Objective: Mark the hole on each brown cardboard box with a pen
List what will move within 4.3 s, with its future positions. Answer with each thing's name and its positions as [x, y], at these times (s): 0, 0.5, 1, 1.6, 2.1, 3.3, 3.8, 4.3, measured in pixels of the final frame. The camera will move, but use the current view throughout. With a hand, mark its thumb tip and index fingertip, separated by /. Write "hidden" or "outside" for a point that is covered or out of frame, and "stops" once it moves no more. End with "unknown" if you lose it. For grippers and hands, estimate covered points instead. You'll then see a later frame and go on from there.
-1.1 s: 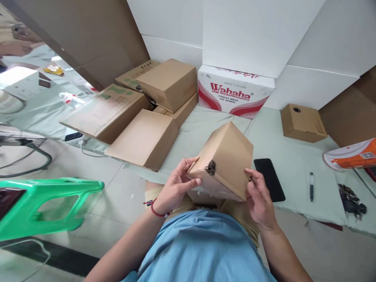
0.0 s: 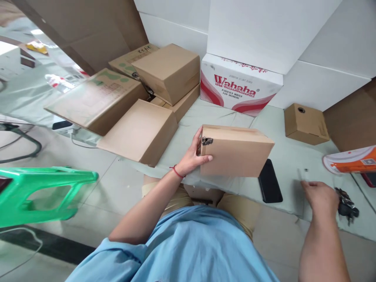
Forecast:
taped brown cardboard box with a torn corner: [235, 151] [241, 147] [242, 145] [243, 145] [243, 145] [243, 145] [242, 146] [238, 141]
black and white marker pen: [302, 179] hidden [199, 149] [213, 150] [215, 150] [221, 148] [312, 160] [296, 181]
left hand: [214, 157]/[205, 125] [218, 156]/[212, 128] [219, 149]/[212, 126] [219, 150]/[212, 126] [219, 150]/[212, 126] [219, 149]/[212, 126] [219, 149]/[211, 126] [218, 136]/[214, 122]
right hand: [302, 180]/[304, 186] [234, 158]/[236, 154] [219, 146]/[216, 144] [225, 143]/[221, 142] [222, 143]/[220, 140] [219, 140]/[217, 137] [301, 149]/[301, 139] [297, 186]/[306, 176]

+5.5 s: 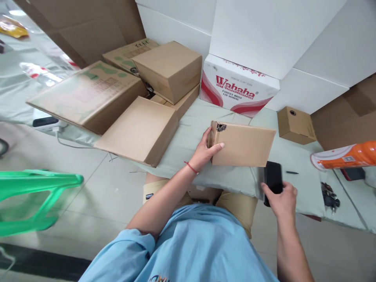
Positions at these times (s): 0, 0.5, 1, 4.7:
taped brown cardboard box with a torn corner: hidden [248, 141] hidden [107, 109]
small brown cardboard box with a round black mark: [296, 125] [296, 125] [296, 125] [279, 131]
black smartphone: [273, 182] [237, 146] [231, 145] [266, 172]
right hand: [264, 183]/[279, 181] [217, 154]/[240, 143] [212, 152]/[237, 140] [289, 140]/[289, 147]

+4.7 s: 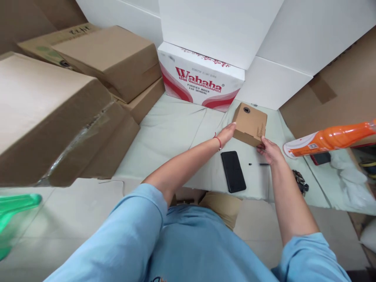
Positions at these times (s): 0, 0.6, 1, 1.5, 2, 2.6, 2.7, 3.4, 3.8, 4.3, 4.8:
small brown cardboard box with a round black mark: [250, 125] [194, 151] [152, 174] [155, 184] [174, 159] [157, 163] [146, 166] [180, 170] [165, 175] [161, 191] [167, 182]
left hand: [239, 122]/[241, 123] [160, 164]/[176, 155] [148, 174]/[155, 155] [127, 167]/[150, 172] [161, 177]/[170, 167] [160, 172]/[159, 167] [158, 172]/[160, 169] [167, 184]/[161, 173] [141, 173]/[156, 169] [122, 185]/[142, 174] [155, 194]/[153, 165]
right hand: [260, 134]/[261, 140] [230, 162]/[222, 160] [218, 172]/[208, 163] [231, 173]/[219, 163] [210, 169]/[212, 164] [202, 187]/[204, 166] [193, 195]/[192, 172] [203, 188]/[211, 170] [213, 177]/[208, 170] [218, 177]/[215, 188] [215, 184]/[217, 198]

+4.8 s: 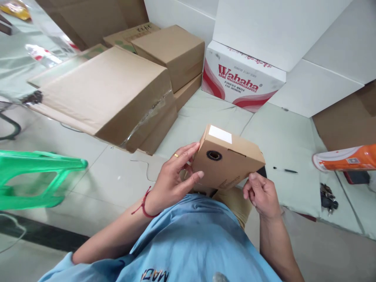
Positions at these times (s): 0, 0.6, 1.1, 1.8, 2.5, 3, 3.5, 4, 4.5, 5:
small brown cardboard box with a round black mark: [228, 158] [217, 161] [221, 160] [218, 159] [218, 158] [217, 158] [217, 158] [217, 158] [217, 159] [221, 158]
black and white marker pen: [290, 171] [286, 172] [304, 161] [232, 139] [230, 139] [227, 139] [231, 137] [234, 137] [227, 139] [284, 150]
left hand: [201, 171]/[203, 146] [214, 198]/[220, 176] [219, 189]/[229, 172] [220, 189]/[231, 171] [221, 188]/[231, 171] [221, 188]/[231, 171] [221, 188]/[232, 171] [221, 189]/[232, 171] [220, 187]/[232, 170] [216, 186]/[229, 172]
right hand: [247, 175]/[245, 190] [291, 175]/[287, 167] [296, 155]/[297, 161] [222, 138]/[220, 140] [220, 141]/[218, 144] [217, 138]/[215, 140] [223, 135]/[222, 139] [227, 138]/[226, 142] [220, 141]/[219, 145] [276, 146]/[276, 144]

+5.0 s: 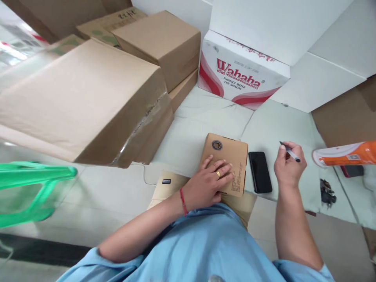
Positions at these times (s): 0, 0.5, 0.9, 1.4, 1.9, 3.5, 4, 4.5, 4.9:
taped brown cardboard box with a torn corner: [85, 100] [85, 100] [85, 100] [85, 100] [85, 100] [85, 100] [85, 100] [148, 109] [217, 148]
small brown cardboard box with a round black mark: [224, 163] [224, 163] [225, 162] [221, 163] [222, 160] [315, 123] [314, 126] stops
black and white marker pen: [290, 152] [290, 172] stops
black smartphone: [260, 172] [260, 172] [258, 169] [249, 172] [226, 166] [261, 176] stops
left hand: [221, 192]/[234, 177] [221, 191]/[234, 176] [223, 192]/[235, 179] [212, 196]/[220, 181] [210, 192]/[219, 182] [213, 187]/[206, 190] unknown
right hand: [281, 148]/[280, 144] [273, 171]/[277, 166] [250, 174]/[266, 169] [238, 177]/[256, 168] [214, 174]/[235, 162] [305, 143]/[332, 129] [278, 137]/[276, 135] [200, 131]/[187, 124] [239, 174]/[225, 175]

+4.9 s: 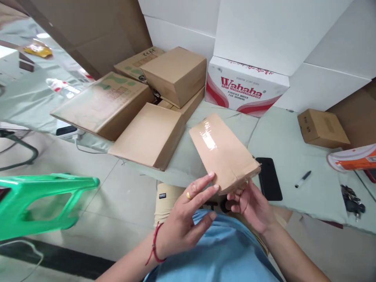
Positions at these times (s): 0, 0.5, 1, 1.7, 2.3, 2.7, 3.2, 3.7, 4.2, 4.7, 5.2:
taped brown cardboard box with a torn corner: [224, 153] [240, 153] [236, 159] [231, 171] [222, 159] [215, 153] [223, 151] [215, 150] [236, 158] [228, 153] [221, 152]
left hand: [212, 215]/[219, 187] [236, 217]/[252, 194] [209, 152]/[211, 137] [195, 179]/[188, 169] [180, 172]/[175, 162] [185, 172]/[181, 162] [184, 174]/[177, 160] [167, 175]/[163, 162] [194, 186]/[189, 168] [189, 188]/[192, 167] [196, 175]/[187, 159]
right hand: [248, 177]/[234, 179] [246, 187]/[235, 197] [269, 187]/[257, 176] [284, 188]/[267, 184] [254, 190]/[254, 173] [239, 180]/[239, 171] [261, 186]/[258, 169] [243, 206]/[257, 182] [261, 170]/[259, 168] [267, 166]/[260, 170] [293, 172]/[289, 169]

